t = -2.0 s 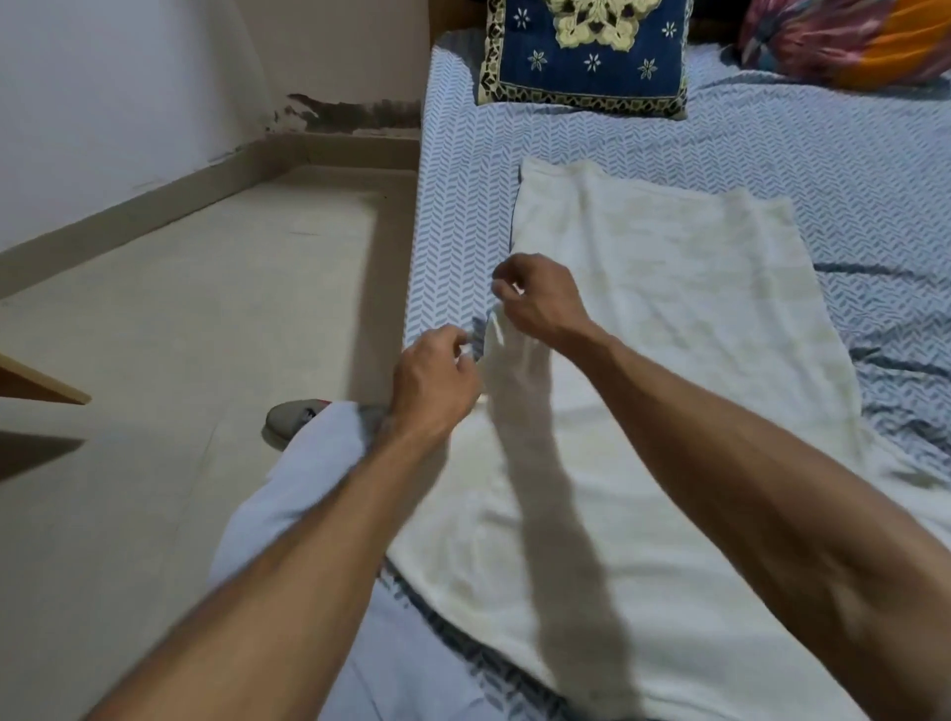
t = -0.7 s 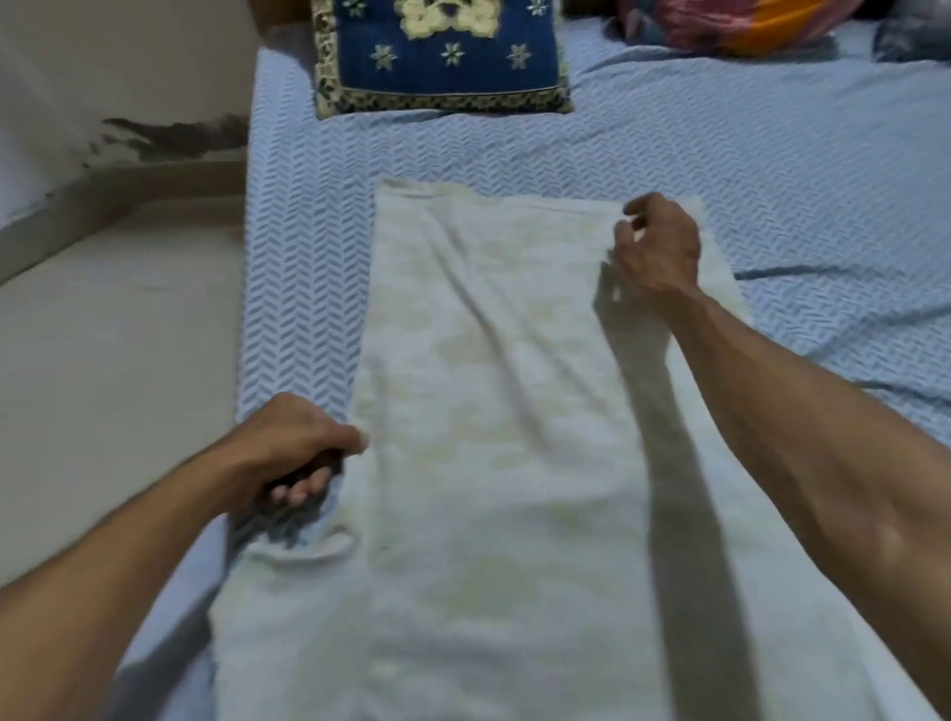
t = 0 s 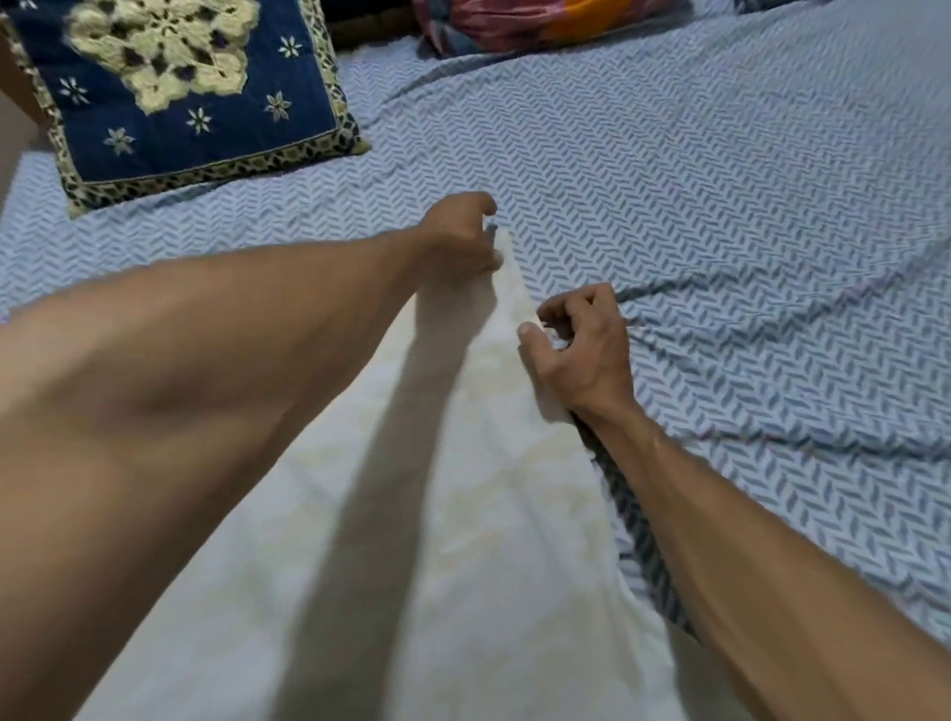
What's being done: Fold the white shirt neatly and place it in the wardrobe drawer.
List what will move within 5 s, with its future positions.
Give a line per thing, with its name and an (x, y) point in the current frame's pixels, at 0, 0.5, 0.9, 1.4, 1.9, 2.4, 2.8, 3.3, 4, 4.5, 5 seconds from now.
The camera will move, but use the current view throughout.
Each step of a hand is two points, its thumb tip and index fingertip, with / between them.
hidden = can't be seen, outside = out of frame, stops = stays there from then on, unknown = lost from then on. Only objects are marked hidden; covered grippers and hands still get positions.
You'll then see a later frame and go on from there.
white camouflage T-shirt: (401, 550) (414, 554) (337, 632) outside outside outside outside outside outside outside (223, 693)
left hand: (499, 255)/(490, 213) (503, 241)/(492, 198) (375, 711)/(413, 573) outside outside outside outside outside outside outside outside
right hand: (527, 326)/(542, 323) (549, 326)/(558, 312) (531, 380)/(555, 333) outside outside outside outside outside outside (285, 372)/(289, 351) (296, 246)/(311, 247)

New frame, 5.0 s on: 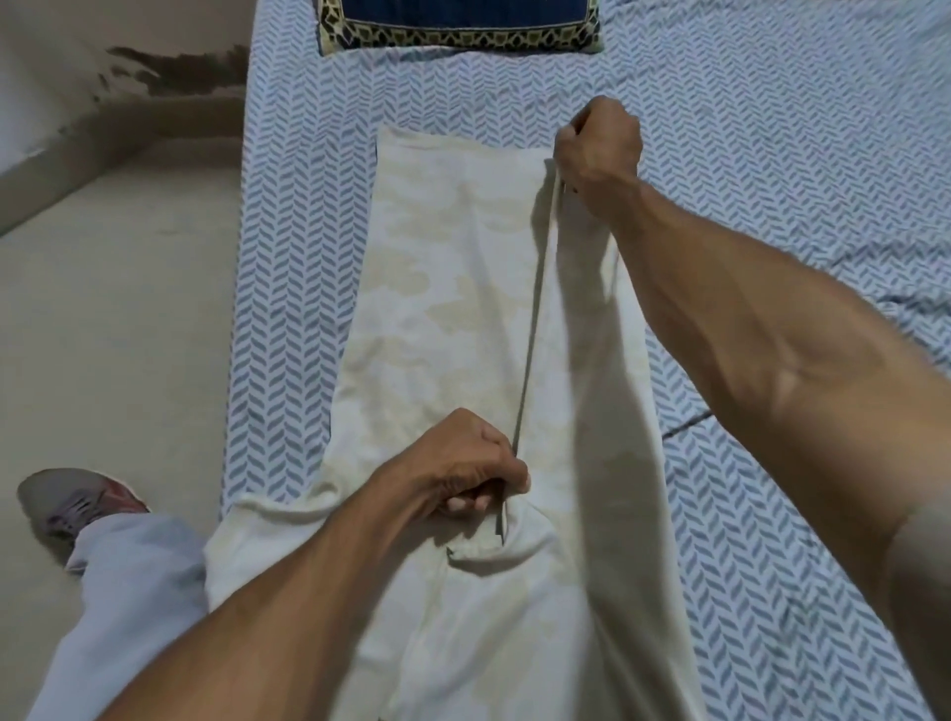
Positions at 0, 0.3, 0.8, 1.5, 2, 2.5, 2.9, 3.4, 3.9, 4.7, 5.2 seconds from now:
white camouflage T-shirt: (483, 468) (488, 467) (491, 486) (485, 585) (470, 601) (486, 560) (489, 555) (518, 564) (537, 516) (548, 479) (553, 474)
left hand: (519, 488)/(501, 490) (509, 487)/(494, 486) (519, 486)/(512, 499) outside (349, 665)/(332, 687) (210, 580)/(185, 532) (347, 506)/(370, 474) (444, 474)/(428, 455) (532, 505)/(512, 513) (531, 493)/(516, 501) (530, 495)/(519, 496)
right hand: (573, 130)/(575, 134) (540, 163)/(530, 159) (590, 405)/(593, 376) outside outside (311, 496)/(342, 486) (375, 494)/(383, 530) (543, 492)/(532, 473) (560, 429)/(554, 415) (528, 164)/(534, 166) (533, 156)/(560, 142)

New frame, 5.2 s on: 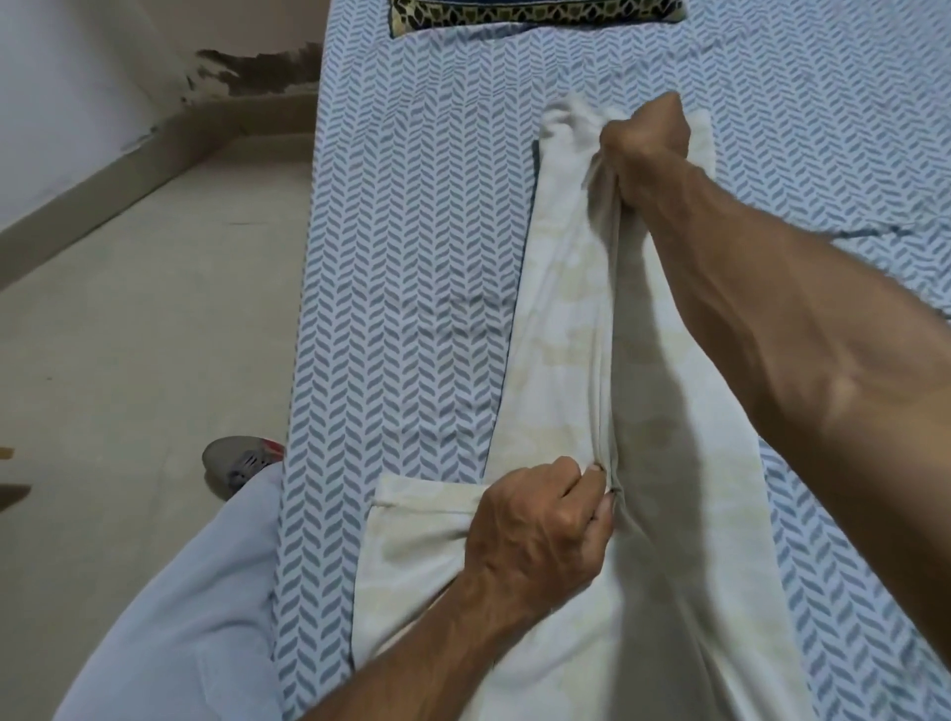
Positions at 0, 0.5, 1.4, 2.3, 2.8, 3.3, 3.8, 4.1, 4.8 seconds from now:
white camouflage T-shirt: (624, 468) (626, 458) (615, 488) (643, 691) (638, 627) (639, 625) (638, 614) (634, 598) (631, 599)
left hand: (603, 487)/(589, 488) (599, 479)/(585, 483) (601, 505)/(592, 508) outside outside outside outside outside outside
right hand: (610, 129)/(639, 115) (515, 113)/(526, 117) (630, 329)/(614, 310) (429, 673)/(477, 649) (631, 701)/(627, 692) outside outside (626, 591)/(650, 622) (559, 647)/(626, 611)

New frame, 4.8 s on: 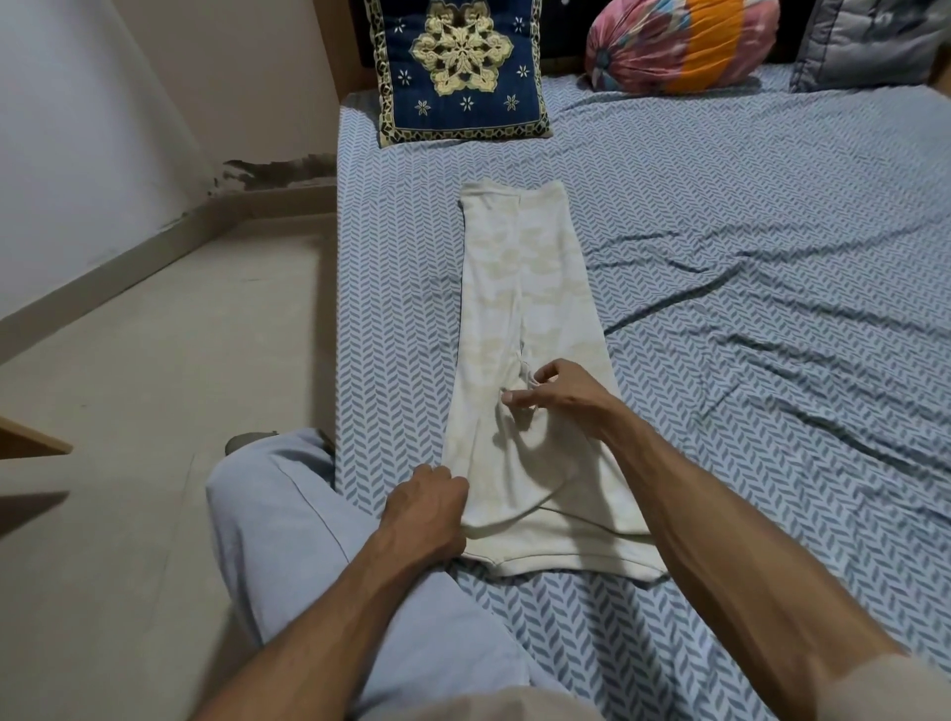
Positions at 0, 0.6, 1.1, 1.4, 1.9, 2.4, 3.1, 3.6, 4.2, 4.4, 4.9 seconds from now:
white camouflage T-shirt: (535, 384) (535, 384) (537, 384) (539, 390) (533, 389) (530, 347) (524, 320) (527, 316) (526, 306) (523, 289) (532, 338)
left hand: (442, 518)/(448, 495) (441, 518)/(449, 495) (443, 521)/(449, 497) (445, 529)/(448, 507) (445, 406)/(434, 410) (484, 201)/(468, 233) (443, 189)/(454, 185) (452, 175)/(446, 182) (469, 192)/(462, 190) (457, 186)/(447, 172) (438, 287)/(442, 271)
right hand: (501, 403)/(535, 396) (534, 388)/(521, 377) (543, 463)/(581, 416) (577, 476)/(603, 434) (583, 356)/(597, 347) (574, 228)/(574, 230) (574, 198)/(578, 201) (565, 186)/(571, 199) (564, 203)/(565, 199) (571, 191)/(568, 182) (605, 274)/(605, 266)

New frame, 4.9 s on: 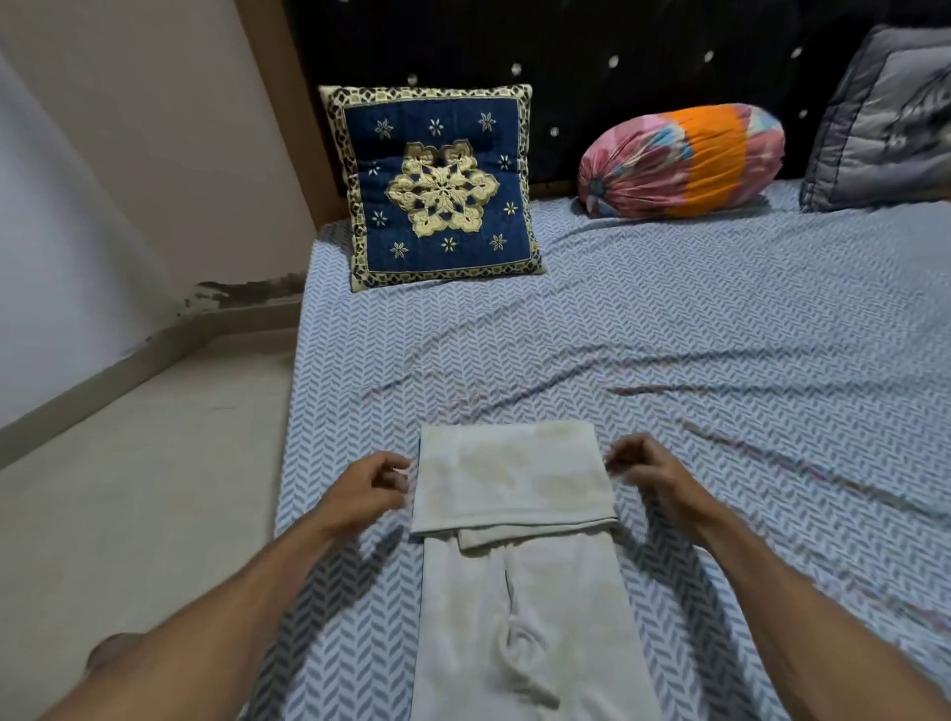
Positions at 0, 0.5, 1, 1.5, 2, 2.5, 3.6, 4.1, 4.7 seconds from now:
white camouflage T-shirt: (523, 580) (519, 563) (518, 559) (517, 548) outside outside outside outside outside
left hand: (402, 503)/(409, 474) (434, 433)/(428, 440) (438, 438)/(430, 430) (427, 452)/(425, 449) (399, 602)/(404, 582) outside (430, 693)/outside (430, 669)/(405, 688) outside
right hand: (615, 485)/(615, 464) (578, 427)/(583, 433) (580, 439)/(581, 426) (581, 445)/(583, 438) (633, 579)/(635, 564) outside (635, 681)/outside (630, 675)/(663, 697) outside

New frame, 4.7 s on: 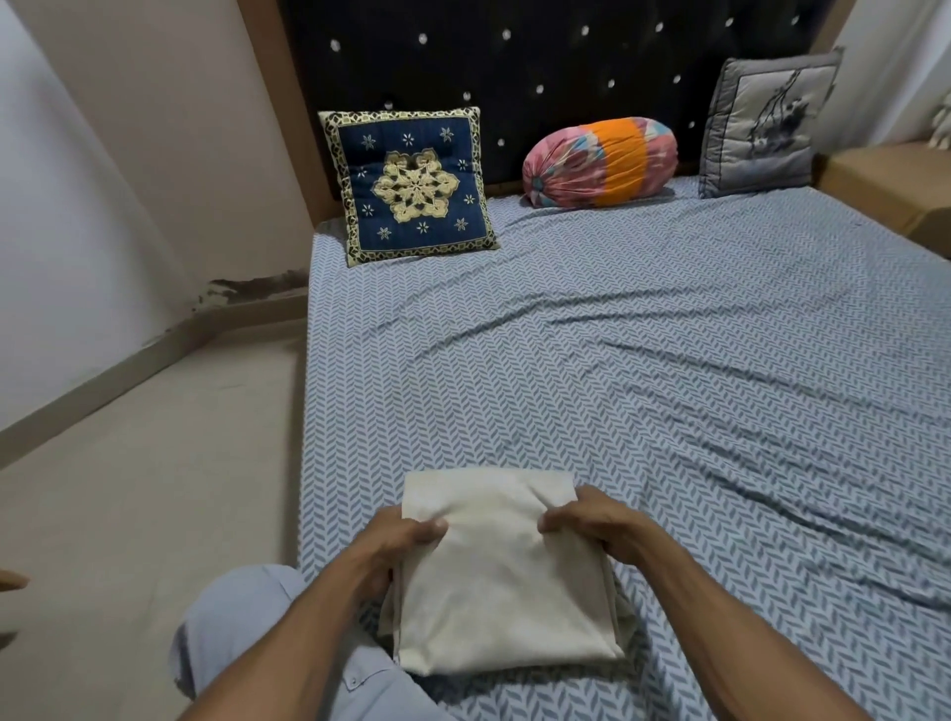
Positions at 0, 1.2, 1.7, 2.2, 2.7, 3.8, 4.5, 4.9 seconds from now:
white camouflage T-shirt: (502, 569) (460, 489) (472, 534) (469, 528) (471, 532) (475, 533) (478, 524) (478, 525)
left hand: (447, 533)/(440, 528) (394, 533)/(398, 512) (394, 596)/(374, 587) (388, 604)/(388, 598) (401, 568)/(384, 590) (385, 524)/(369, 531) (388, 441)/(394, 441) (401, 454)/(386, 470)
right hand: (541, 530)/(549, 518) (536, 515)/(527, 501) (557, 559)/(565, 545) (567, 561)/(578, 570) (549, 531)/(555, 539) (566, 473)/(568, 486) (548, 424)/(547, 424) (526, 442)/(555, 444)

